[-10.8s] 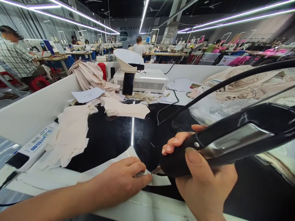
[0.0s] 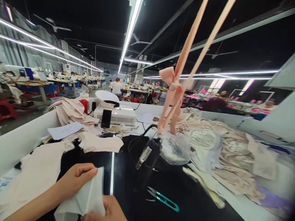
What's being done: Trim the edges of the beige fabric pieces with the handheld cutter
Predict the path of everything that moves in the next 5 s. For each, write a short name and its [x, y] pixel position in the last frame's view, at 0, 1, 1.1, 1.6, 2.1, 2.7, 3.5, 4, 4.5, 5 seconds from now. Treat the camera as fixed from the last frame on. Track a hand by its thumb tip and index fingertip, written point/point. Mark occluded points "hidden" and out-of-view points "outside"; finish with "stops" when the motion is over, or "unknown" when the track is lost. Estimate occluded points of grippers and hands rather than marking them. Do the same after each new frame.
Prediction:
black handheld electric cutter: [148, 161] [148, 161] [148, 161] [148, 161] [148, 161] [148, 161] [140, 165] [135, 168] [135, 166] [133, 166]
curved pale beige fabric piece: [85, 198] [88, 184] [96, 174] [97, 177] [93, 175] [95, 177] [101, 179] [98, 180] [98, 179] [97, 176]
left hand: [104, 171]/[88, 182] [97, 168]/[93, 175] [94, 170]/[97, 172] [104, 201]/[107, 196] [100, 205]/[111, 191] [103, 209]/[111, 196] [108, 211]/[107, 207] [112, 205]/[110, 209] [112, 207]/[112, 208] [112, 199]/[112, 200]

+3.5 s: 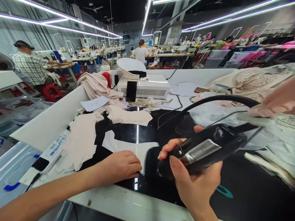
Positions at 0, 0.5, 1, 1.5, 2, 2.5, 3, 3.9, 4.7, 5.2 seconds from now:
black handheld electric cutter: [203, 150] [195, 155] [189, 150] [185, 149] [182, 150] [175, 152] [169, 151] [175, 146] [178, 144] [176, 147]
curved pale beige fabric piece: [131, 149] [128, 148] [128, 148] [127, 146] [127, 145] [127, 146] stops
left hand: [140, 174]/[139, 171] [144, 171]/[141, 172] [143, 172]/[143, 172] [143, 166]/[143, 166] [139, 166]/[144, 171] [142, 172]/[143, 171] [142, 172]/[142, 171] [142, 172]/[141, 171] [141, 172]/[141, 172] [139, 171]/[141, 169]
right hand: [165, 149]/[188, 135] [167, 156]/[185, 134] [162, 151]/[184, 132] [162, 151]/[183, 132] [163, 149]/[183, 131] [162, 150]/[186, 131] [158, 149]/[182, 131] [160, 145]/[181, 127] [157, 145]/[178, 129] [158, 151]/[175, 133]

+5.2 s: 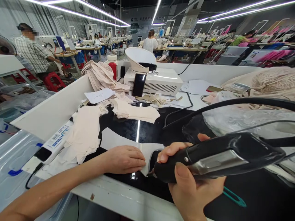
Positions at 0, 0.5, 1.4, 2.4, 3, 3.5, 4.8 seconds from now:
black handheld electric cutter: [213, 158] [244, 151] [230, 152] [231, 154] [237, 162] [253, 169] [227, 153]
curved pale beige fabric piece: [129, 143] [124, 153] [116, 150] [115, 150] [115, 150] [117, 151] [115, 151]
left hand: [143, 169]/[145, 166] [142, 181]/[145, 180] [154, 174]/[156, 168] [154, 173]/[156, 169] [153, 173]/[155, 169] [149, 173]/[150, 171] [146, 171]/[149, 170]
right hand: [175, 156]/[198, 136] [204, 142]/[225, 140] [188, 146]/[215, 145] [189, 146]/[211, 147] [194, 152]/[215, 154] [208, 158]/[223, 154] [194, 146]/[214, 134]

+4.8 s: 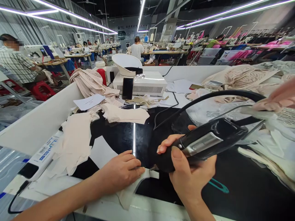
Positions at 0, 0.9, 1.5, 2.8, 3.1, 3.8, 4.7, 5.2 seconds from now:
black handheld electric cutter: [201, 144] [218, 156] [221, 158] [237, 182] [237, 187] [228, 187] [201, 156] [195, 160]
curved pale beige fabric piece: [108, 156] [108, 156] [109, 156] [116, 162] [116, 161] [117, 163] [118, 163] [118, 161]
left hand: [141, 172]/[143, 171] [142, 179]/[150, 178] [139, 179]/[148, 180] [131, 175]/[138, 176] [136, 181]/[140, 176] outside/[146, 181] outside/[145, 182] [143, 215]/[142, 182]
right hand: [174, 142]/[190, 129] [180, 152]/[198, 134] [180, 154]/[200, 137] [179, 168]/[209, 153] [178, 171]/[211, 155] [180, 171]/[205, 154] [163, 149]/[186, 137] [158, 153]/[184, 140]

